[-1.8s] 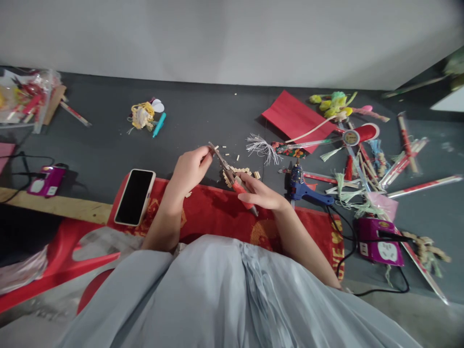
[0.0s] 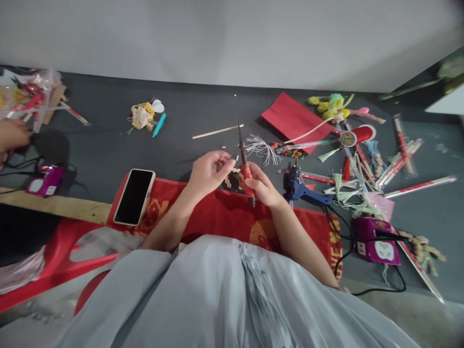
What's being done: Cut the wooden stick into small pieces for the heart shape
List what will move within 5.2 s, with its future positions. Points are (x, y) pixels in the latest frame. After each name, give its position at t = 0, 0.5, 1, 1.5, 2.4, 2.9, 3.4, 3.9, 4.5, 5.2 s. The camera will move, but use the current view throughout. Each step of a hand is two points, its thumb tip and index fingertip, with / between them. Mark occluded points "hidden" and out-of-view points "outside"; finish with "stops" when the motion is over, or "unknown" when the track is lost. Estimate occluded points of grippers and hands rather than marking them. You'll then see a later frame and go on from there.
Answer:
red-handled metal shears: (245, 164) (242, 165) (235, 159) (218, 176) (213, 180) (213, 179) (214, 175) (218, 173) (207, 165) (207, 165)
thin wooden stick: (218, 131) (214, 132) (200, 124) (185, 142) (186, 149) (186, 149) (187, 150) (193, 152) (183, 140) (180, 142)
left hand: (233, 161)/(231, 160) (252, 179)/(248, 161) (246, 174)/(238, 158) (227, 191)/(223, 171) (222, 200)/(223, 184) (224, 202)/(224, 185) (220, 195)/(224, 185) unknown
right hand: (242, 180)/(237, 171) (241, 184)/(235, 170) (230, 194)/(233, 182) (213, 205)/(219, 194) (205, 211)/(209, 192) (205, 208)/(209, 191) (206, 207)/(210, 192) (205, 213)/(218, 204) stops

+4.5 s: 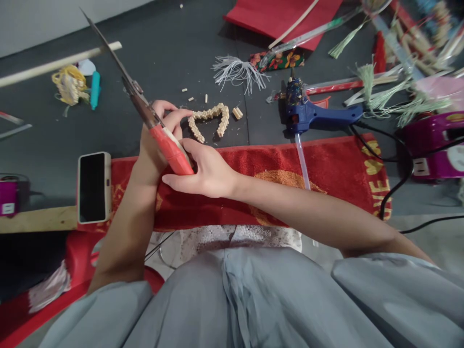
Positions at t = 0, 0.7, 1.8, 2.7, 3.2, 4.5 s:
red-handled metal shears: (147, 114) (148, 116) (152, 115) (152, 116) (152, 117) (164, 142)
thin wooden stick: (59, 64) (61, 72) (66, 76) (69, 81) (71, 82) (76, 99)
left hand: (181, 124)/(190, 113) (183, 128)/(189, 113) (179, 128)/(189, 114) (183, 130)/(191, 116) (186, 131)/(191, 112) (182, 135)/(191, 122)
right hand: (160, 179)/(183, 163) (158, 180)/(183, 163) (161, 180)/(182, 162) (162, 180)/(182, 163) (161, 180)/(183, 163) (166, 187)/(181, 165)

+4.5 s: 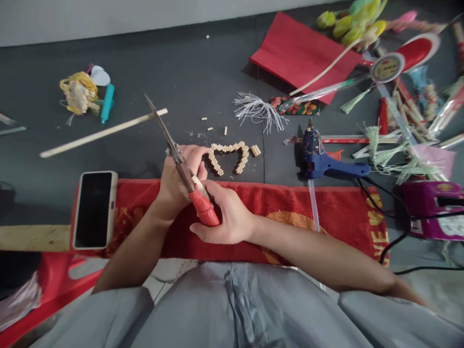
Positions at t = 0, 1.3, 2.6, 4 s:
thin wooden stick: (104, 132) (104, 139) stops
left hand: (201, 165)/(210, 152) (201, 164)/(209, 154) (220, 174)/(213, 147) (207, 170)/(207, 146)

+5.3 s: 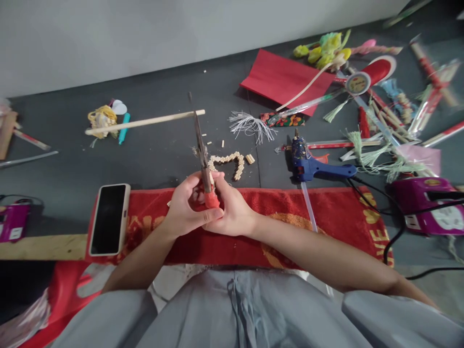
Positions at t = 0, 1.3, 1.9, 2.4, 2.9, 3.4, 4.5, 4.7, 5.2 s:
red-handled metal shears: (205, 174) (203, 167) (191, 184) (193, 186) (192, 185) (193, 189) (196, 192) (197, 192) (193, 181)
thin wooden stick: (145, 122) (153, 129) (147, 158) (148, 163) (149, 162) (145, 169) (139, 178) (144, 178) (149, 162)
left hand: (223, 215)/(218, 174) (180, 189)/(175, 173) (145, 165)/(152, 166) (148, 169)/(156, 175) (142, 166)/(157, 177) (147, 168)/(157, 180) (151, 177)/(158, 179) (152, 178)/(159, 180) (156, 162)/(161, 169)
right hand: (198, 220)/(202, 186) (203, 206)/(212, 186) (207, 218)/(207, 195) (210, 220)/(212, 197) (211, 218)/(218, 199) (211, 217)/(215, 197) (216, 218)/(213, 196) (217, 217)/(213, 195) (213, 212)/(221, 193)

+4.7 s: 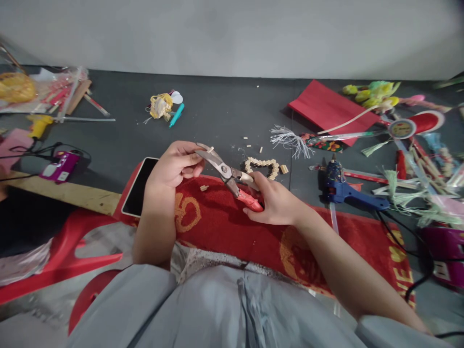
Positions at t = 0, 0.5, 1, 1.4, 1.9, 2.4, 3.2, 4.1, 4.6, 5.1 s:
red-handled metal shears: (233, 182) (233, 170) (235, 170) (236, 176) (236, 171) (237, 176) (252, 157) (243, 164) (243, 163) (245, 157)
thin wooden stick: (199, 154) (206, 142) (210, 140) (206, 147) (211, 144) (206, 148) hidden (215, 128) (213, 129) (217, 126)
left hand: (206, 156)/(208, 160) (212, 143)/(211, 151) (208, 143)/(207, 157) (212, 151)/(203, 162) (215, 148)/(209, 158) (210, 154)/(204, 162) (250, 175)/(243, 171) (259, 194)/(257, 172) (259, 192)/(258, 169) (232, 163)/(231, 151)
right hand: (246, 209)/(248, 188) (244, 203)/(257, 188) (242, 204)/(250, 186) (246, 207)/(254, 188) (248, 205)/(261, 190) (252, 203)/(256, 186) unknown

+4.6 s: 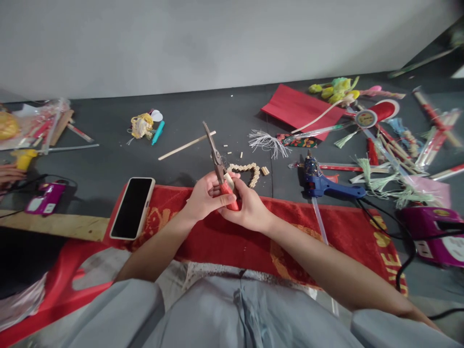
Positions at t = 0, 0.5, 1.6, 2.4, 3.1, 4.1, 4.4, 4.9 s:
red-handled metal shears: (220, 173) (223, 167) (212, 182) stops
thin wooden stick: (187, 146) (191, 143) (183, 155) (186, 157) (191, 159) stops
left hand: (236, 200)/(236, 177) (207, 176)/(207, 165) (177, 160)/(183, 175) (180, 164)/(184, 178) (189, 164)/(192, 173) (190, 164)/(198, 166) (189, 164)/(200, 162) (191, 163)/(198, 160)
right hand: (219, 209)/(222, 189) (229, 202)/(235, 182) (236, 197)/(230, 193) (225, 205)/(235, 198) (230, 215)/(236, 200) (225, 210)/(237, 200) stops

